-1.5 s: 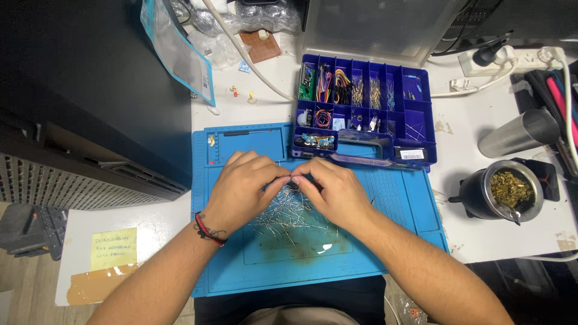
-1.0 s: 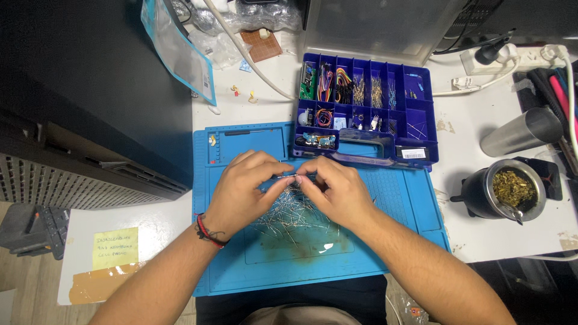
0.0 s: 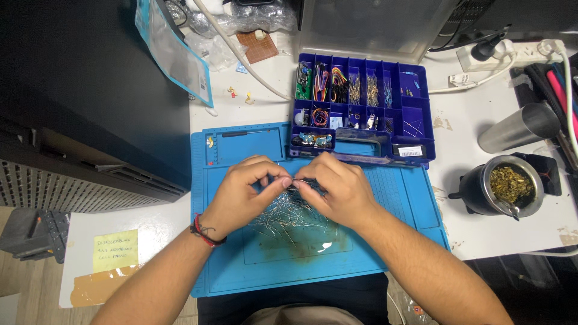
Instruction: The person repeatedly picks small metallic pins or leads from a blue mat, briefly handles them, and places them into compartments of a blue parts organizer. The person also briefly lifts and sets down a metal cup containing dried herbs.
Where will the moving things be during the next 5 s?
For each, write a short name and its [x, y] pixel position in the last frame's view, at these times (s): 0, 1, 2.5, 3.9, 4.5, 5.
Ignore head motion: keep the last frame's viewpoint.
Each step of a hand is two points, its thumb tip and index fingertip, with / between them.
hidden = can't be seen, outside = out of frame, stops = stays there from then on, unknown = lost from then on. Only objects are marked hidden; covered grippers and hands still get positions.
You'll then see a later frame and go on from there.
left hand: [287, 181]/[290, 180] [286, 179]/[290, 177] [285, 194]/[288, 179] [281, 185]/[281, 185] [279, 188]/[279, 188] [282, 185]/[279, 188]
right hand: [296, 180]/[296, 178] [303, 176]/[300, 178] [329, 145]/[328, 122] [293, 195]/[291, 183] [293, 204]/[293, 192] [293, 194]/[294, 187]

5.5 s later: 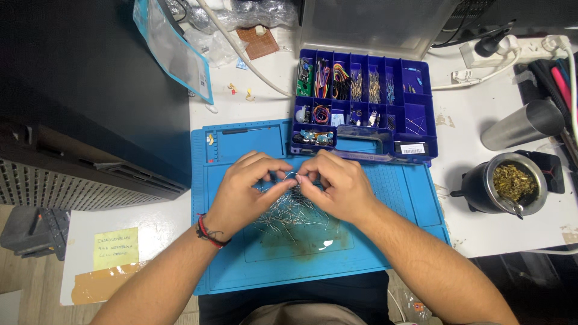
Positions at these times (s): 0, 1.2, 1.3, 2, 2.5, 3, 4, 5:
small resistor with wire leads: [295, 177] [297, 181] [297, 181] [298, 188] [307, 159] [374, 104] hidden hidden
left hand: [290, 181]/[291, 168] [292, 181]/[295, 177] [292, 181]/[296, 178] [295, 189]/[298, 185] [269, 177]/[272, 175] [272, 183]/[269, 183] [259, 174]/[263, 177] [279, 173]/[284, 168]
right hand: [299, 177]/[302, 175] [299, 178]/[301, 178] [299, 179]/[300, 179] [299, 187]/[302, 188] [313, 158]/[311, 157] [381, 107]/[383, 106] [337, 130]/[333, 124] [300, 170]/[301, 169]

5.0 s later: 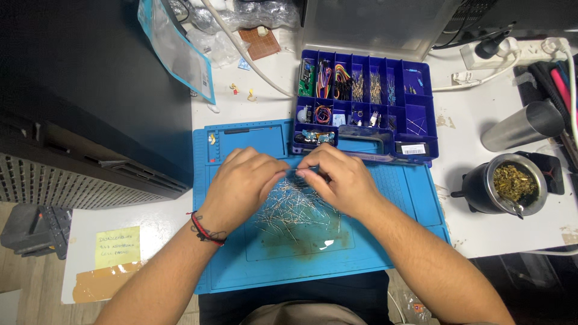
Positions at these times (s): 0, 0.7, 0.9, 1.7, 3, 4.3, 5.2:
metal mate cup with herbs: [506, 184] [506, 184] [506, 184] [506, 184] [426, 230] [357, 273] [489, 220]
left hand: [282, 172]/[286, 167] [285, 174]/[291, 168] [285, 175]/[288, 172] [281, 180]/[282, 178] stops
right hand: [302, 169]/[303, 169] [299, 169]/[299, 169] [298, 174]/[300, 172] [361, 281]/[357, 251] [453, 241]/[428, 206] [341, 308]/[362, 228] [448, 232]/[518, 215]

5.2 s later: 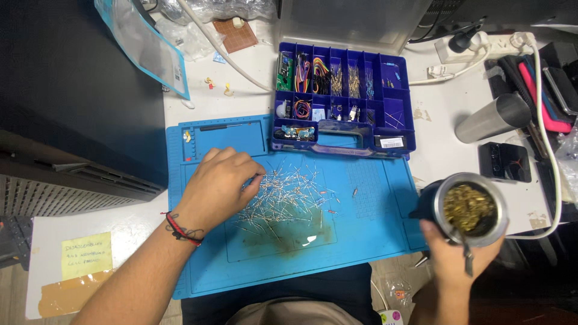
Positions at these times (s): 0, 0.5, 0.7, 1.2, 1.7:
metal mate cup with herbs: [465, 209] [488, 194] stops
right hand: [427, 222]/[491, 202] [451, 198]/[512, 189] [449, 196]/[508, 185] [446, 196]/[502, 184] [443, 199]/[504, 184]

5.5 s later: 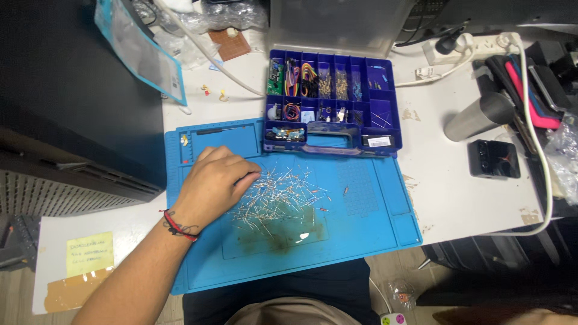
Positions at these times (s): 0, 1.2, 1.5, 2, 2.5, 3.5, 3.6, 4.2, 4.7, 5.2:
small resistor with wire leads: hidden [270, 172] [321, 134] [356, 75] hidden hidden hidden hidden hidden hidden
left hand: [256, 175]/[257, 171] [260, 176]/[267, 170] [257, 171]/[256, 154] [256, 171]/[255, 160] [256, 176]/[255, 170] [254, 175]/[247, 178] [253, 175]/[247, 179] [256, 175]/[248, 176] [257, 176]/[250, 176] [268, 174]/[267, 170]
right hand: outside/[577, 296] [275, 170]/[276, 171] [325, 134]/[326, 137] [358, 80]/[359, 73] [295, 144]/[290, 140] [286, 157]/[284, 155] [285, 158]/[284, 155] [284, 160]/[282, 159] [285, 161]/[283, 159] [275, 172]/[273, 168]

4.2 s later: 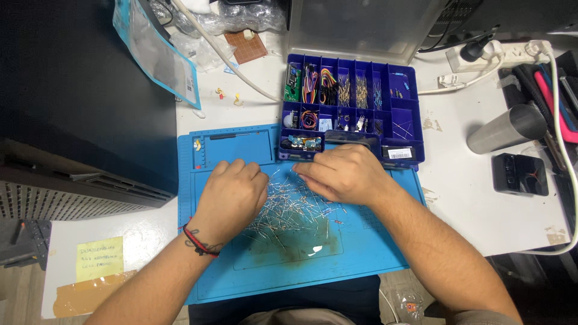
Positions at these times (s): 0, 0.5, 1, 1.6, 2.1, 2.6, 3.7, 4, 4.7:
small resistor with wire leads: hidden hidden hidden [289, 185] [288, 183] [295, 182] [287, 182] [289, 185] [368, 89]
left hand: [269, 182]/[260, 184] [270, 183]/[262, 183] [281, 183]/[280, 179] [285, 189]/[284, 181] [277, 182]/[286, 178] [272, 180]/[283, 176] [280, 185]/[282, 181] [280, 186]/[284, 185] [263, 171]/[265, 169]
right hand: [300, 171]/[297, 168] [301, 172]/[299, 169] [291, 182]/[288, 178] [292, 181]/[296, 184] [291, 184]/[292, 183] [298, 177]/[299, 181] [289, 180]/[291, 181] [290, 183]/[293, 184] [368, 101]/[366, 89]

